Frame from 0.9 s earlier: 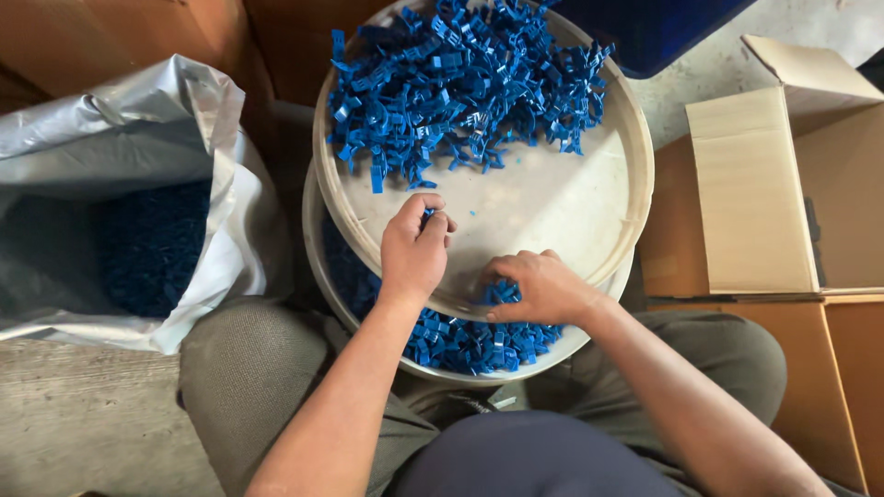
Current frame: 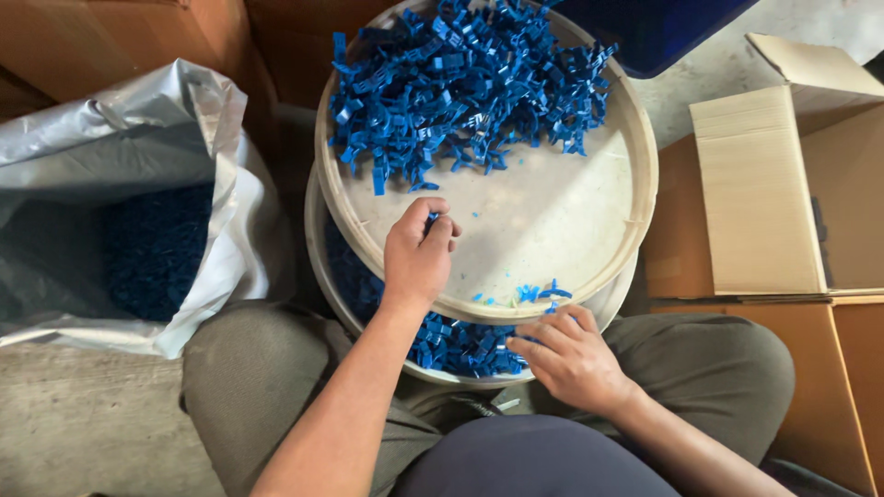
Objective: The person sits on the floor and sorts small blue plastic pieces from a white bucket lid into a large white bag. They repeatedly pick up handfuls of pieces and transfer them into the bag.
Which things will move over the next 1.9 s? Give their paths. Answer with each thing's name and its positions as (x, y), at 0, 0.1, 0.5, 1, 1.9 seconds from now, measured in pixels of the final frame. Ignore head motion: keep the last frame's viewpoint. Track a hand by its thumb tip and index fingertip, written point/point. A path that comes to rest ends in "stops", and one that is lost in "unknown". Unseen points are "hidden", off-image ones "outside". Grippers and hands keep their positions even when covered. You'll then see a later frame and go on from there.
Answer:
small handful of blue plastic pieces: (432, 218) (434, 217) (436, 218) (425, 211) (275, 179)
left hand: (447, 220)/(451, 211) (447, 220)/(452, 211) (452, 218)/(455, 211) (440, 210)/(445, 203) (301, 196)/(305, 173)
right hand: (531, 359)/(512, 342) (536, 364)/(517, 344) (562, 297)/(557, 281) (554, 357)/(557, 346) (403, 348)/(391, 312)

